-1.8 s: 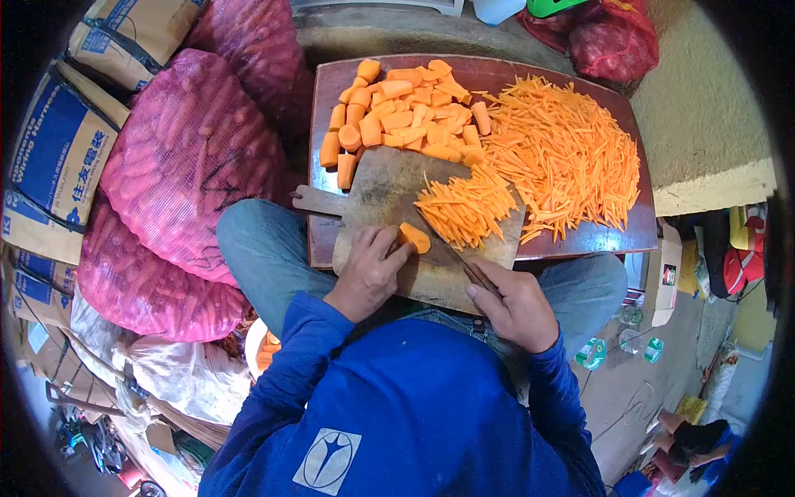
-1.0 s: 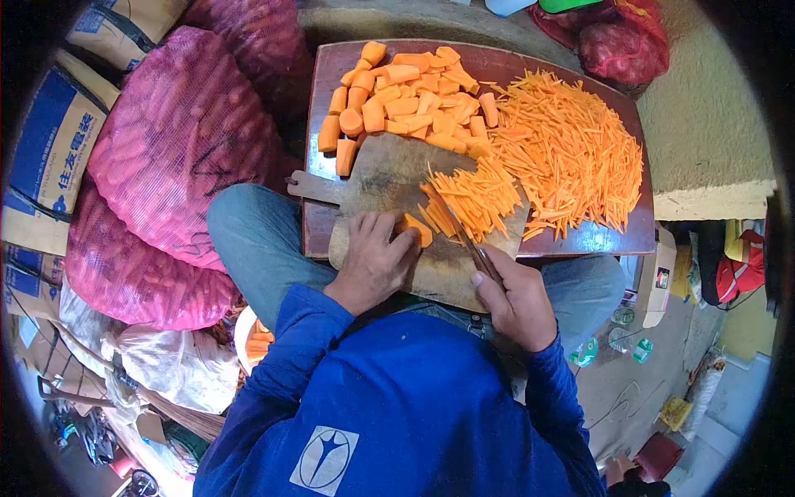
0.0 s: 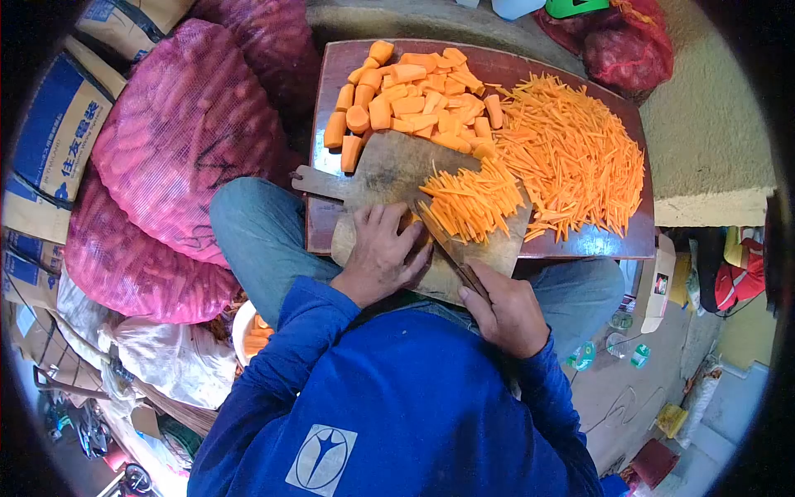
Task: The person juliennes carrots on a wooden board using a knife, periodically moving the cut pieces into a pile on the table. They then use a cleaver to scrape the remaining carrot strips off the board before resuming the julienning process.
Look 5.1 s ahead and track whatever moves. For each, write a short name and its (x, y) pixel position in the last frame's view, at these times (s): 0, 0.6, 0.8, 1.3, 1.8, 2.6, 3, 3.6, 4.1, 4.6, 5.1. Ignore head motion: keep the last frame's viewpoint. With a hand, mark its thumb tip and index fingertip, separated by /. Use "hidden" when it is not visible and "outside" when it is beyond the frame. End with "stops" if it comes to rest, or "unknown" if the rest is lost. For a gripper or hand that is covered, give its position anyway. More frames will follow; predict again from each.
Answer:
cleaver with wooden handle: (445, 244) (436, 247) (437, 255) (420, 233) (424, 243) (402, 230) (402, 232) (401, 228) (424, 232) (496, 215) (438, 256)
left hand: (422, 251)/(421, 225) (404, 259)/(417, 233) (404, 260)/(419, 234) (408, 254)/(420, 230) (397, 255)/(412, 230) (397, 253)/(405, 231) (397, 251)/(402, 235) (396, 252)/(401, 237) (382, 230)/(382, 227) (396, 232)/(399, 223) (396, 231)/(400, 219)
right hand: (463, 296)/(469, 264) (451, 293)/(455, 259) (457, 304)/(457, 268) (438, 280)/(442, 249) (439, 288)/(443, 262) (422, 276)/(425, 254) (420, 276)/(424, 252) (419, 271)/(421, 252) (445, 283)/(445, 261) (508, 270)/(510, 248) (456, 304)/(454, 274)

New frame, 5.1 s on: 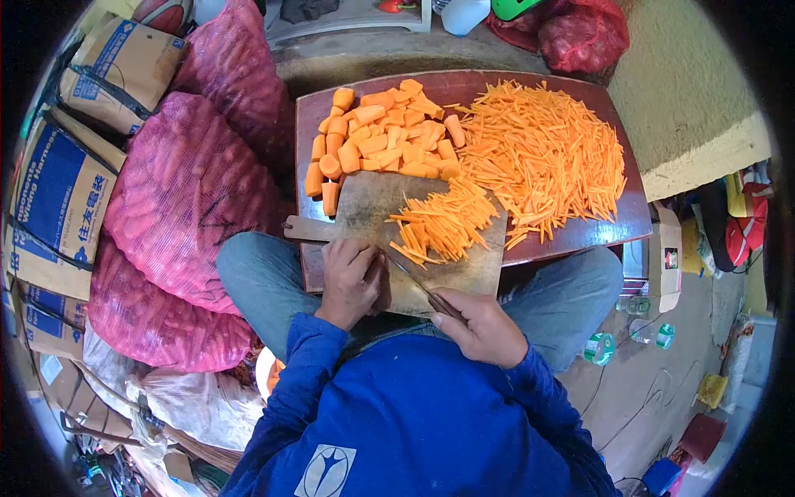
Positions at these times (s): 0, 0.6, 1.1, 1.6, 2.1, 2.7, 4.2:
cleaver with wooden handle: (414, 278) (410, 271) (452, 245) (453, 255) (447, 259) (428, 269) (400, 276)
tapered carrot slice: hidden hidden hidden hidden (374, 216) (378, 260) hidden
left hand: (379, 262)/(378, 251) (381, 261)/(379, 251) (406, 173)/(407, 160) (429, 116)/(428, 108) (368, 200)/(368, 191) (374, 276)/(371, 253) (387, 275)/(384, 252)
right hand: (437, 319)/(432, 292) (434, 312)/(436, 291) (467, 290)/(469, 265) (470, 300)/(468, 279) (464, 301)/(461, 281) (444, 307)/(444, 283) (419, 318)/(416, 287)

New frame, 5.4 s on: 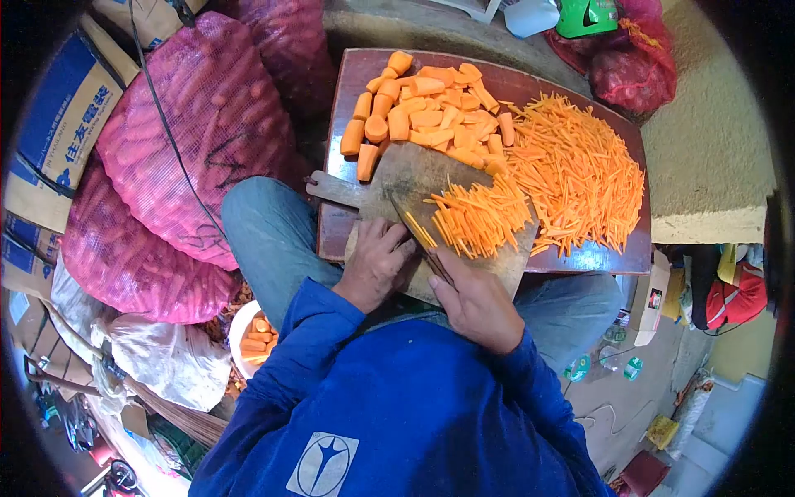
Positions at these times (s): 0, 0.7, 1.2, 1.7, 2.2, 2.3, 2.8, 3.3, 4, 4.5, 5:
cleaver with wooden handle: (416, 235) (414, 240) (421, 258) (409, 239) (414, 251) (411, 246) (425, 256) (477, 222) (481, 257) (474, 258) (463, 259)
thick carrot chunk: (427, 86) (427, 86) (427, 86) (427, 86) (427, 86) (427, 86) (427, 86) (427, 86) (430, 85) (418, 155) (415, 201)
small heap of carrot strips: (481, 215) (481, 215) (481, 215) (481, 215) (481, 215) (481, 215) (481, 215) (495, 206) (486, 213) stops
left hand: (410, 261)/(418, 243) (404, 265)/(412, 244) (403, 263)/(409, 244) (403, 267)/(410, 243) (401, 266)/(405, 246) (401, 266)/(405, 247) (394, 236)/(392, 232) (396, 214)/(399, 195) (427, 95)/(429, 71) (417, 170)/(414, 146) (412, 217)/(412, 190)
right hand: (434, 285)/(436, 249) (435, 285)/(434, 258) (434, 295)/(436, 268) (428, 280)/(427, 252) (433, 290)/(430, 258) (433, 288)/(432, 257) (444, 294)/(440, 273) (492, 270)/(490, 251) (486, 297)/(490, 267) (479, 298)/(483, 267) (472, 302)/(475, 270)

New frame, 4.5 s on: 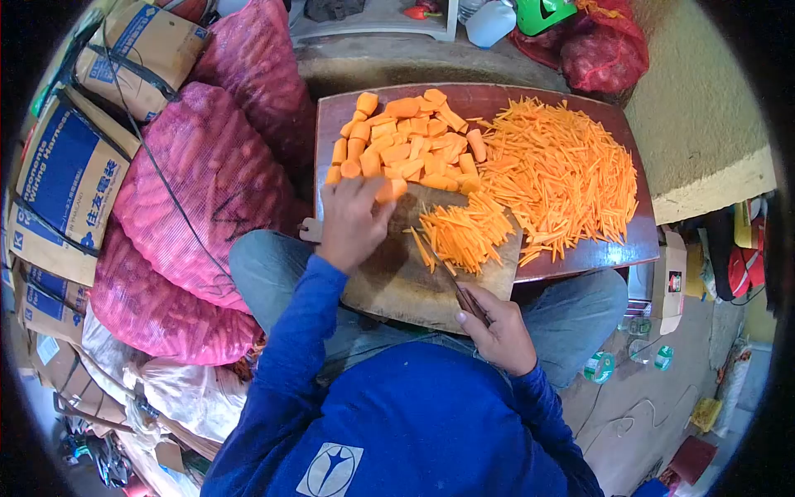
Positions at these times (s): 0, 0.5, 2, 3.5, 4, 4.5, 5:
cleaver with wooden handle: (451, 278) (440, 280) (424, 290) (413, 274) (404, 271) (394, 254) (400, 269)
thick carrot chunk: (389, 190) (392, 233) (392, 260) stops
left hand: (389, 204)/(382, 183) (392, 248)/(386, 224) (396, 278)/(396, 262) (392, 293)/(400, 269) stops
right hand: (460, 316)/(462, 286) (453, 320)/(455, 290) (445, 339)/(444, 303) (440, 327)/(438, 290) (427, 319)/(425, 290) (419, 296)/(416, 273) (428, 320)/(421, 287)

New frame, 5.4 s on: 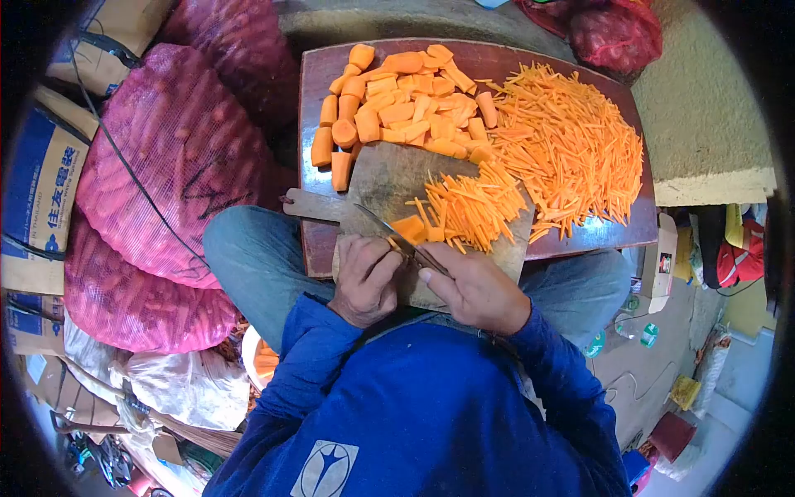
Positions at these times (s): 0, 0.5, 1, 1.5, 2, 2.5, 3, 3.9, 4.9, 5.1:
cleaver with wooden handle: (396, 236) (410, 255) (395, 245) (407, 254) (406, 256) (404, 253) (401, 250) (396, 254) (471, 230) (486, 232)
bunch of flat carrot slices: (411, 229) (411, 229) (411, 229) (411, 229) (411, 229) (411, 229) (411, 229) (411, 229) (429, 243) (427, 238)
left hand: (392, 278)/(400, 256) (391, 274)/(399, 252) (400, 277)/(397, 255) (393, 271)/(397, 255) (390, 278)/(398, 257) (389, 272)/(395, 257) (393, 268)/(396, 258) (390, 274)/(395, 257) (430, 270)/(419, 216) (423, 261)/(425, 213)
right hand: (428, 277)/(420, 255) (448, 313)/(440, 279) (423, 287)/(421, 266) (441, 309)/(433, 276) (442, 312)/(431, 277) (434, 299)/(431, 273) (441, 307)/(431, 275) (424, 297)/(423, 273) (503, 264)/(487, 276) (515, 271)/(501, 285)

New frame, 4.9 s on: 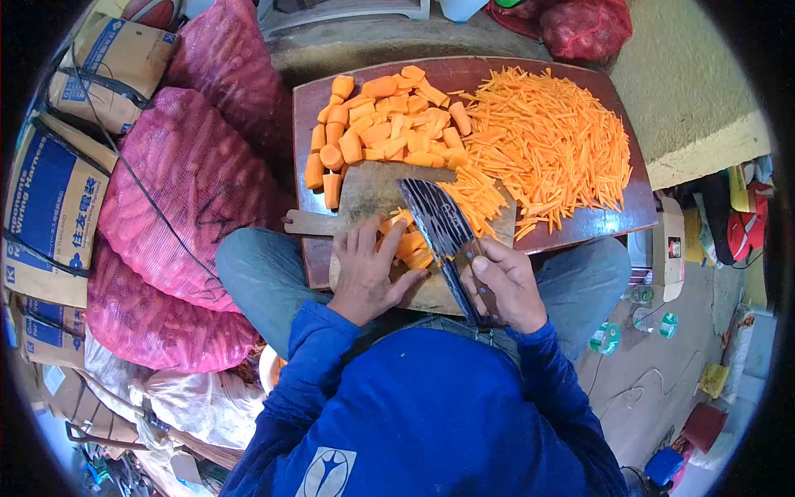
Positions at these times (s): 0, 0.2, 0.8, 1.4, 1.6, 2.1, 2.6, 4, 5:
cleaver with wooden handle: (441, 226) (457, 227) (456, 238) (429, 242) (440, 231) (466, 209) (481, 193) (435, 229) (427, 231)
bunch of flat carrot slices: (407, 244) (406, 240) (393, 205) (380, 179) (381, 181) (374, 192) stops
small heap of carrot strips: (472, 199) (472, 199) (472, 199) (455, 207) (463, 203) hidden hidden (462, 204) (462, 204)
left hand: (418, 272)/(400, 222) (411, 264)/(405, 219) (388, 221)/(387, 179) (381, 190)/(374, 161) (384, 193)/(375, 162) (439, 229)/(425, 197) (451, 202)/(453, 185) (370, 219)/(364, 180) (403, 277)/(406, 244)
right hand: (475, 254)/(463, 269) (488, 260)/(479, 276) (478, 283)/(469, 266) (453, 283)/(448, 269) (464, 271)/(463, 258) (505, 245)/(480, 249) (522, 223)/(494, 225) (454, 264)/(454, 252) (452, 270)/(449, 254)

